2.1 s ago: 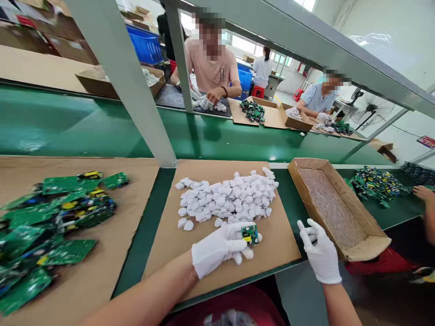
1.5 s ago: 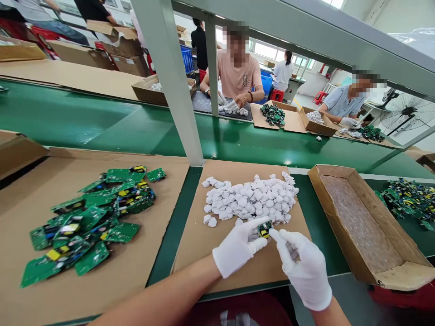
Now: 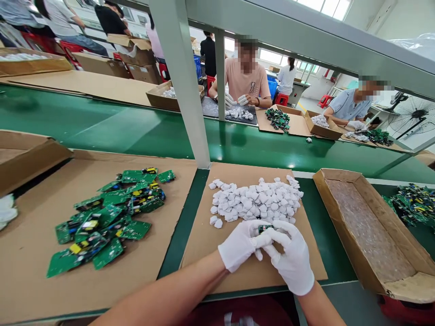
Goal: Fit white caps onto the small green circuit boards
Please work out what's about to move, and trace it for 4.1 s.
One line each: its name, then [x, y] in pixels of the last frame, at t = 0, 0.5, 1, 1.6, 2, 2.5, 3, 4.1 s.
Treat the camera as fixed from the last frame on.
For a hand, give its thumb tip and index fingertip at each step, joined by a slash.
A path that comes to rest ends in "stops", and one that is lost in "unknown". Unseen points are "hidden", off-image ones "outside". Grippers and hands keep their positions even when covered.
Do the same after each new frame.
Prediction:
small green circuit board: [264, 229] [272, 233] [270, 230] [270, 232] [274, 239] [271, 237] [271, 233] [274, 229]
white plastic cap: [275, 237] [273, 239] [271, 237] [278, 239] [283, 240] [280, 240] hidden hidden
left hand: [275, 236]/[279, 230] [274, 233]/[278, 242] [273, 229]/[274, 242] [281, 240]/[284, 244] [274, 237]/[282, 234] [271, 239]/[278, 232] [277, 242]/[281, 236] [279, 237]/[285, 233]
right hand: [269, 239]/[266, 233] [269, 240]/[271, 214] [270, 237]/[264, 219] [274, 232]/[265, 221] [285, 228]/[270, 218] [270, 238]/[269, 216] [271, 234]/[266, 216] [276, 230]/[267, 217]

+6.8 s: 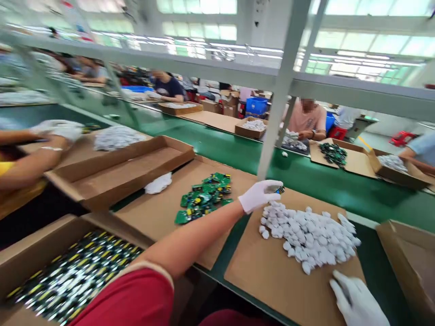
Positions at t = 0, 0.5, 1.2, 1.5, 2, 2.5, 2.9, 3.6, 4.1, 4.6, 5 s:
small green circuit board: [279, 190] [319, 257] [318, 264] [317, 268] [320, 270] [321, 272] [323, 263] [322, 262] [318, 263] [316, 267] [316, 259]
white plastic cap: hidden hidden hidden hidden hidden hidden [307, 291] [336, 273] [330, 273] [323, 271] [321, 268]
left hand: [279, 197]/[282, 186] [318, 257]/[327, 258] [320, 264]/[326, 263] [321, 265]/[326, 265] [323, 269]/[327, 269] [322, 266]/[328, 269] [318, 256]/[325, 252] [326, 269]/[328, 261] [327, 279]/[323, 257] [329, 279]/[331, 273] [328, 267]/[332, 271]
right hand: [335, 280]/[332, 275] [338, 290]/[339, 275] [328, 321]/[332, 287] outside/[340, 288] [331, 324]/[337, 288] [358, 305]/[353, 286] [315, 292]/[313, 290] [364, 285]/[354, 276] [340, 285]/[340, 275] [328, 278]/[324, 272] [323, 276]/[319, 264]

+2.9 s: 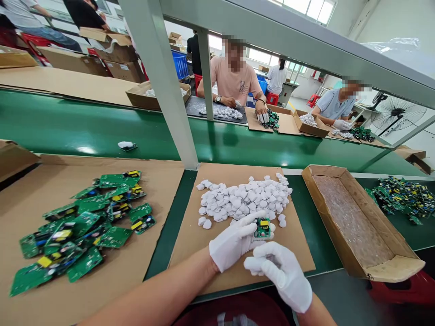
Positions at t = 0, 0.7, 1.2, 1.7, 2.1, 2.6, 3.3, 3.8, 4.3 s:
white plastic cap: [250, 264] [273, 232] [270, 232] [266, 232] [263, 231] [260, 232] stops
left hand: [257, 224]/[265, 215] [265, 233]/[268, 222] [267, 240]/[265, 220] [268, 239]/[271, 231] [266, 230]/[271, 229] [268, 231]/[266, 236] [266, 232]/[276, 235] [262, 226]/[268, 236] [262, 225]/[272, 231]
right hand: [256, 261]/[257, 257] [293, 230]/[286, 226] [277, 238]/[278, 229] [270, 236]/[266, 232] [267, 235]/[263, 226] [264, 237]/[275, 213] [261, 233]/[256, 220] [260, 242]/[268, 214] [263, 232]/[261, 217]

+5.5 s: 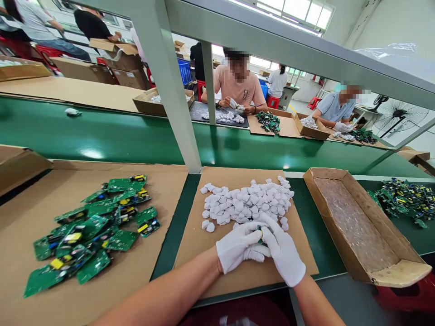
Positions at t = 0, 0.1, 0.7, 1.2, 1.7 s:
left hand: [265, 233]/[271, 231] [266, 233]/[273, 225] [271, 238]/[271, 241] [269, 232]/[278, 231] [271, 240]/[275, 234]
right hand: [267, 232]/[262, 215] [269, 232]/[267, 213] [272, 235]/[271, 214] [266, 234]/[265, 218] [286, 228]/[278, 215]

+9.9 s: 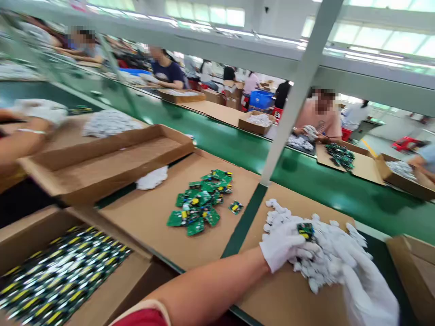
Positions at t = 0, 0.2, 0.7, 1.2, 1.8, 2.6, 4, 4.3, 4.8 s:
small green circuit board: [306, 232] [310, 237] [316, 255] [310, 244] [317, 256] [311, 266] [318, 269] [314, 270] [320, 271]
white plastic cap: hidden hidden [323, 261] hidden hidden hidden [324, 266] [322, 270] [325, 273]
left hand: [311, 243]/[315, 231] [317, 246]/[318, 235] [322, 269]/[328, 255] [321, 259]/[324, 254] [331, 265]/[331, 264] [318, 249]/[320, 264] [317, 256]/[328, 273] [318, 263]/[328, 278] [324, 269]/[334, 278]
right hand: [343, 267]/[341, 247] [340, 265]/[337, 249] [328, 272]/[323, 261] [317, 259]/[314, 243] [316, 259]/[315, 238] [319, 267]/[312, 247] unknown

